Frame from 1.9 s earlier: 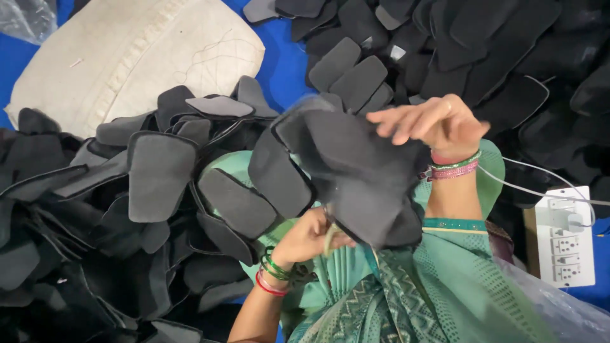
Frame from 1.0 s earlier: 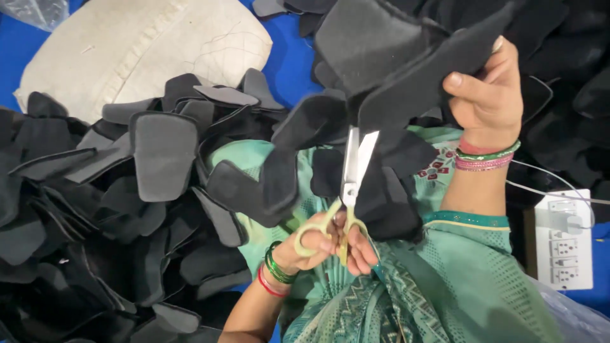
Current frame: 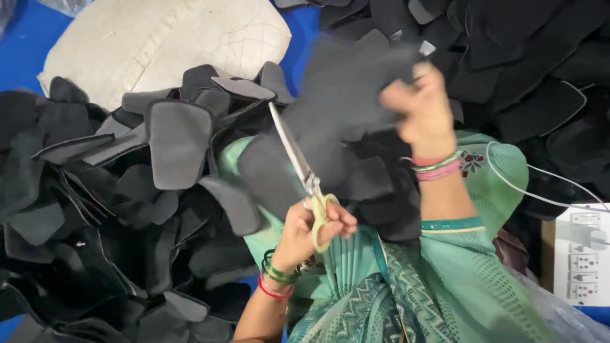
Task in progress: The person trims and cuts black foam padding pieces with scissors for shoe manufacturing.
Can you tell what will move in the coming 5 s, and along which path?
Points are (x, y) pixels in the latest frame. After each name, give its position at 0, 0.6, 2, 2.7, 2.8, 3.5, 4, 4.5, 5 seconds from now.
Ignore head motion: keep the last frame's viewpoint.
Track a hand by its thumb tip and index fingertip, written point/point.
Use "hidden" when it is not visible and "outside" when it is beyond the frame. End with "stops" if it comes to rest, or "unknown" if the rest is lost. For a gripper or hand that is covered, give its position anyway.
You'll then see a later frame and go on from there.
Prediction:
scissors with pale yellow handles: (312, 184) (369, 183) (229, 181) (301, 2) (304, 38) (388, 178) (370, 178) (365, 177) (375, 194)
chain of stitched black foam pads: (348, 91) (412, 130) (288, 131) (478, 21) (492, 46) (429, 109) (409, 106) (419, 118) (339, 113)
left hand: (339, 229)/(338, 219) (365, 239)/(378, 229) (254, 184)/(224, 189) outside (345, 71)/(318, 37) (388, 234)/(389, 223) (382, 233)/(379, 224) (358, 228)/(373, 224) (385, 239)/(381, 228)
right hand: (391, 96)/(393, 70) (526, 95)/(498, 91) (297, 136)/(295, 114) outside (592, 9)/outside (486, 121)/(499, 111) (439, 119)/(448, 102) (480, 143)/(489, 128) (388, 161)/(369, 134)

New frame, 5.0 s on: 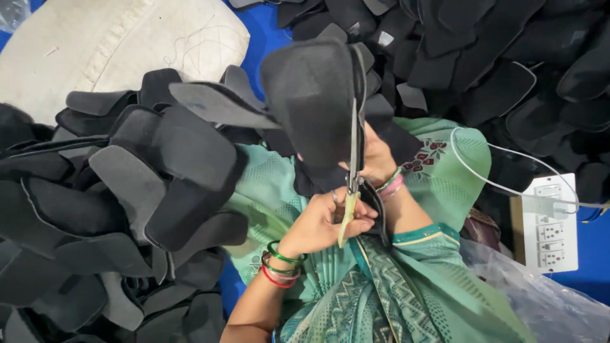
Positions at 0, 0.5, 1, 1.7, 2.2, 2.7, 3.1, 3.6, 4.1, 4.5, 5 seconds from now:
scissors with pale yellow handles: (354, 181) (363, 187) (334, 193) (308, 191) (149, 233) (270, 202) (375, 165) (371, 188) (373, 183) (366, 197) (359, 196)
chain of stitched black foam pads: (313, 100) (348, 103) (353, 94) (363, 85) (258, 117) (432, 16) (440, 59) (429, 114) (347, 109) (426, 66) (365, 136)
left hand: (366, 225)/(362, 215) (373, 234)/(369, 223) (354, 239)/(352, 225) (329, 228)/(325, 223) (202, 230)/(185, 234) (296, 255)/(297, 238) (366, 218)/(373, 213) (372, 240)/(371, 230) (387, 234)/(389, 223) (350, 253)/(370, 241) (364, 240)/(364, 228)
right hand: (365, 146)/(345, 120) (375, 157)/(311, 121) (381, 127)/(349, 107) (382, 118)/(380, 92) (263, 118)/(259, 110) outside (491, 52)/(482, 27) (500, 147)/(510, 39) (389, 149)/(379, 126) (452, 103)/(443, 95) (470, 92)/(450, 49)

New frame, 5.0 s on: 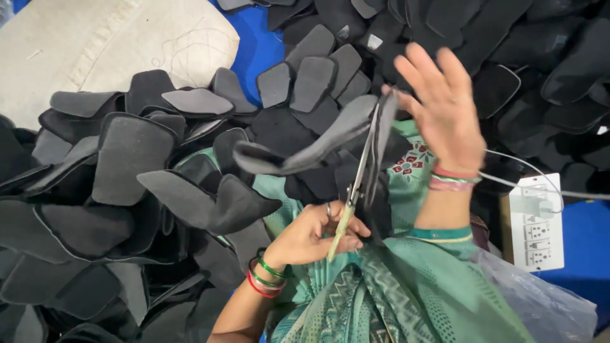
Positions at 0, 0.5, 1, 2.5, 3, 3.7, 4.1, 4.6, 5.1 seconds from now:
scissors with pale yellow handles: (351, 198) (356, 193) (332, 203) (286, 207) (355, 157) (350, 185) (356, 174) (335, 184) (328, 179)
chain of stitched black foam pads: (357, 138) (331, 148) (362, 93) hidden (421, 47) (344, 131) (356, 124) (374, 46) (377, 131)
left hand: (356, 243)/(356, 231) (361, 237)/(361, 229) (329, 262)/(344, 247) (302, 269)/(312, 250) (333, 216)/(357, 217) (353, 235)/(357, 224) (366, 218)/(366, 208) (326, 239)/(348, 231) (336, 228)/(339, 213)
right hand: (462, 95)/(441, 52) (375, 165)/(362, 125) (389, 95)/(382, 76) unknown

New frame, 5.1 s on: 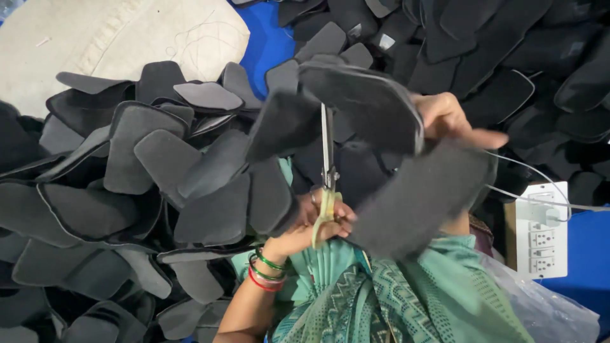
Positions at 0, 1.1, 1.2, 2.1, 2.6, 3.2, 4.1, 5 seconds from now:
scissors with pale yellow handles: (330, 179) (333, 171) (335, 171) (339, 205) (331, 167) (310, 176) (351, 194) (356, 171)
chain of stitched black foam pads: (381, 133) (353, 96) (358, 96) (424, 21) (342, 102) (385, 57) (363, 122) (443, 61)
black foam pad with grey face: hidden hidden hidden hidden (371, 229) (354, 238) stops
left hand: (336, 228)/(339, 214) (353, 211)/(352, 198) (356, 207)/(353, 195) (317, 269)/(348, 261) (345, 222)/(348, 211) (339, 223)/(340, 212) (357, 231)/(365, 221) (331, 229)/(357, 230)
right hand: (470, 120)/(418, 81) (358, 129)/(342, 92) (344, 130)/(345, 93) (532, 1)/outside (512, 130)/(458, 5) (394, 58)/(409, 27) (543, 114)/(471, 56) (506, 78)/(495, 27)

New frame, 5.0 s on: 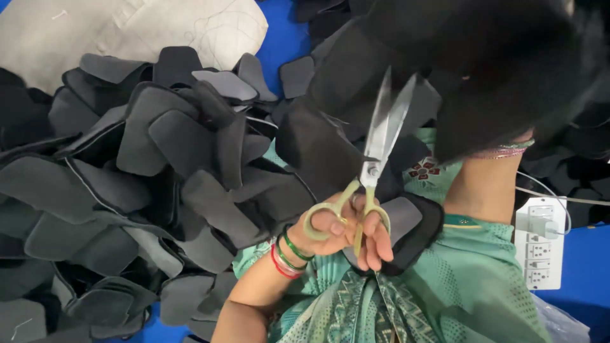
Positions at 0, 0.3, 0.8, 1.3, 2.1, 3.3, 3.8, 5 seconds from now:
scissors with pale yellow handles: (371, 172) (371, 176) (345, 171) (384, 168) (355, 189) (363, 165) (179, 188) (211, 45)
chain of stitched black foam pads: (467, 71) (404, 157) (427, 43) (450, 120) (424, 42) (363, 113) (420, 69) (437, 60)
left hand: (342, 228)/(367, 231) (362, 232)/(375, 220) (364, 223)/(364, 213) (372, 229)/(384, 222) (368, 245)/(372, 227) (370, 217)/(371, 209) (226, 197)/(186, 192) (237, 51)/(210, 51)
right hand: (527, 94)/(523, 43) (549, 133)/(490, 50) (458, 43)/(470, 20) (555, 92)/(527, 71) (459, 38)/(473, 14) (379, 128)/(375, 111) (438, 79)/(444, 61) (475, 63)/(476, 43)

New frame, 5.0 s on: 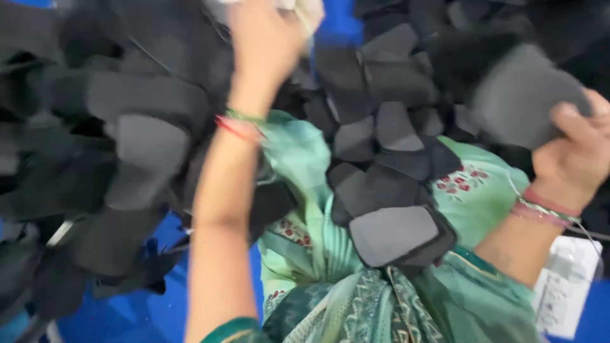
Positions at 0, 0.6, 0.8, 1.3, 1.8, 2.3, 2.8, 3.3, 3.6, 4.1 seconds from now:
scissors with pale yellow handles: (303, 19) (407, 106) (385, 118) (445, 189) (427, 189) (422, 194) (419, 198) (414, 196) (405, 212) (417, 195)
chain of stitched black foam pads: (519, 95) (442, 124) (512, 89) (549, 123) (500, 103) (478, 106) (531, 112) (471, 182) (483, 180) (467, 136)
left hand: (326, 31)/(300, 25) (420, 145)/(393, 127) (404, 169)/(398, 152) (420, 242)/(432, 241) (421, 248)/(420, 242) (411, 251)/(420, 243) (400, 244)/(410, 246) (409, 240)/(415, 234) (384, 259)/(392, 253) (409, 244)/(407, 236)
right hand: (561, 108)/(568, 88) (421, 158)/(429, 129) (521, 116)/(512, 95) (527, 177)/(554, 135) (466, 166)/(481, 121) (482, 155)/(502, 113) (546, 142)/(562, 130) (535, 211)/(522, 175) (542, 181)/(570, 104) (493, 144)/(499, 121)

